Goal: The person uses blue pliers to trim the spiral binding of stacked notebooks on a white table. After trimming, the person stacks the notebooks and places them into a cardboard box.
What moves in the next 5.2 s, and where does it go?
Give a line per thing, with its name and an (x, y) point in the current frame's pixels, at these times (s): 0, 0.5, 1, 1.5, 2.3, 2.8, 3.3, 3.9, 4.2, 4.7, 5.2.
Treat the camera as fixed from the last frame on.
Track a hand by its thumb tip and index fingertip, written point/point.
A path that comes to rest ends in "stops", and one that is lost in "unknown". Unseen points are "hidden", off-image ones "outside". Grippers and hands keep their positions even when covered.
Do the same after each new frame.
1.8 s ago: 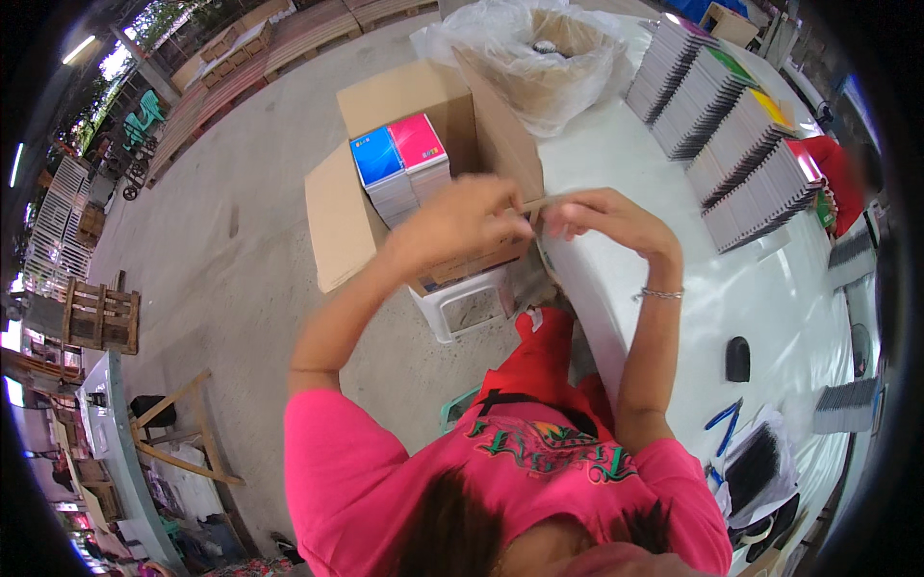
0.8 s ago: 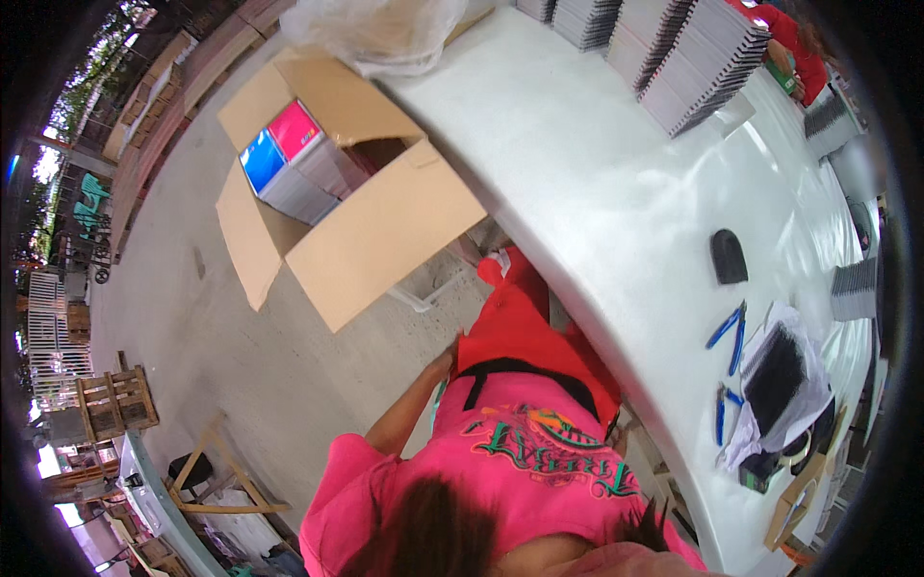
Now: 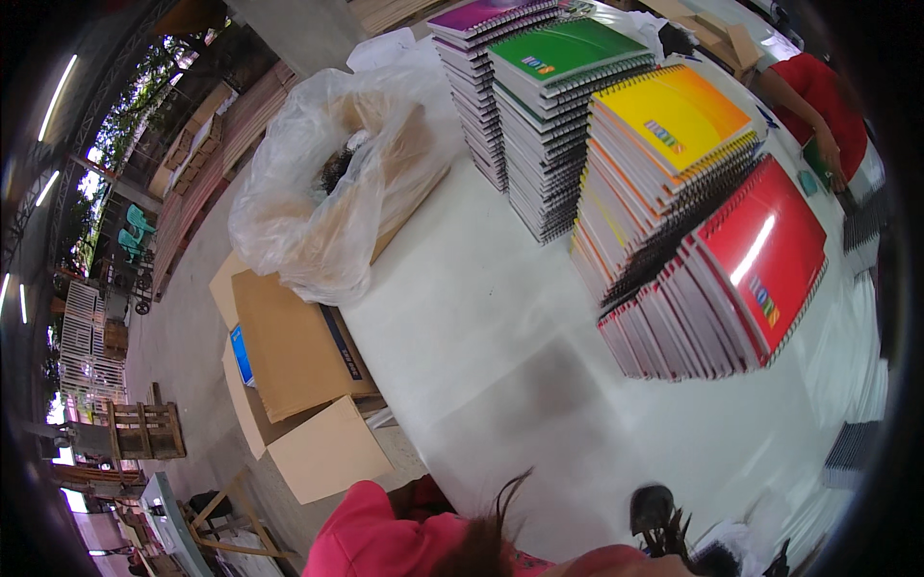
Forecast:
left hand: (475, 345)/(474, 336) (472, 350)/(467, 333) (422, 460)/(417, 436) (259, 454)/(268, 428) (251, 368)/(244, 352) (244, 366)/(241, 353) stops
right hand: (601, 421)/(601, 414) (588, 433)/(584, 424) (493, 550)/(490, 538) (301, 421)/(276, 387) (298, 291)/(329, 305) (278, 299)/(297, 317) (268, 302)/(290, 319) (274, 304)/(298, 315) unknown

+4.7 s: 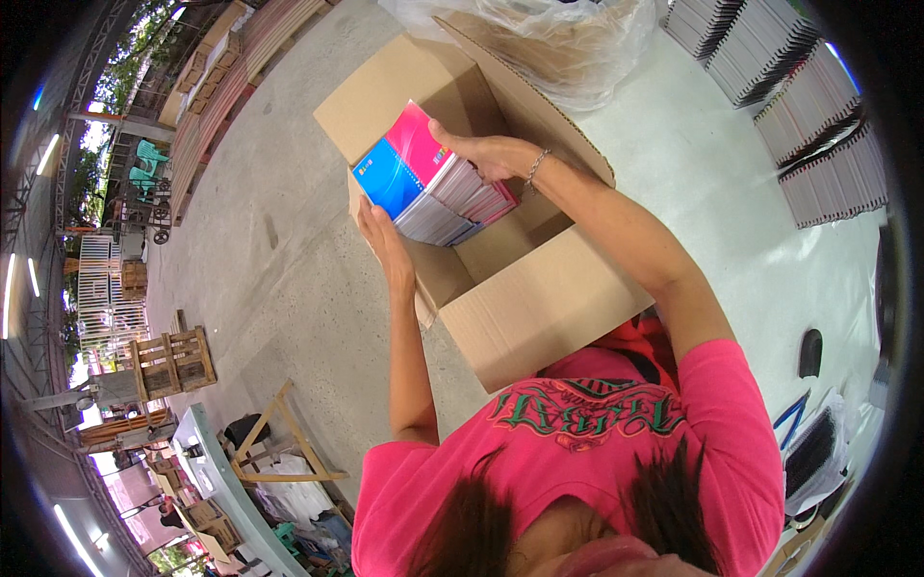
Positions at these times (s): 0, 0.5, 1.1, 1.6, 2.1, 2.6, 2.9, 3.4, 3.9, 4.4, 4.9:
stack of pink notebooks: (424, 149) (425, 150) (461, 131) (865, 300) (844, 375) stops
right hand: (428, 123)/(430, 153) (425, 132)/(427, 159) (460, 127)/(445, 131) unknown

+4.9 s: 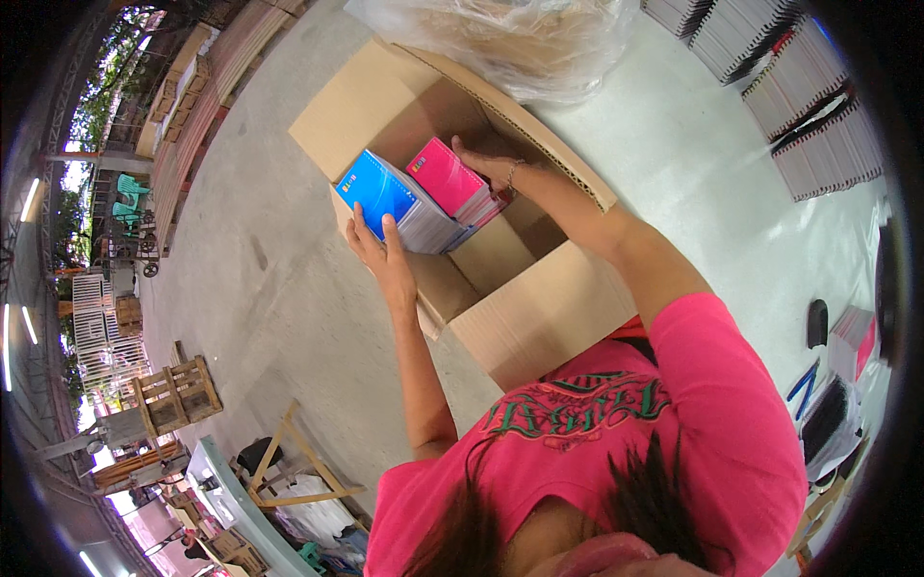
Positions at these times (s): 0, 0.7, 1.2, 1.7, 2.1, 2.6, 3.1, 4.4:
stack of pink notebooks: (449, 179) (444, 180) (454, 175) (468, 133) (817, 216) hidden hidden (878, 341)
stack of pink notebooks: hidden hidden hidden (481, 204) (481, 204) (481, 204) (481, 204) (469, 190)
right hand: (447, 138)/(446, 158) (448, 136)/(448, 174) (468, 183)/(442, 169) (475, 110)/(453, 115) (866, 271)/(845, 200) unknown

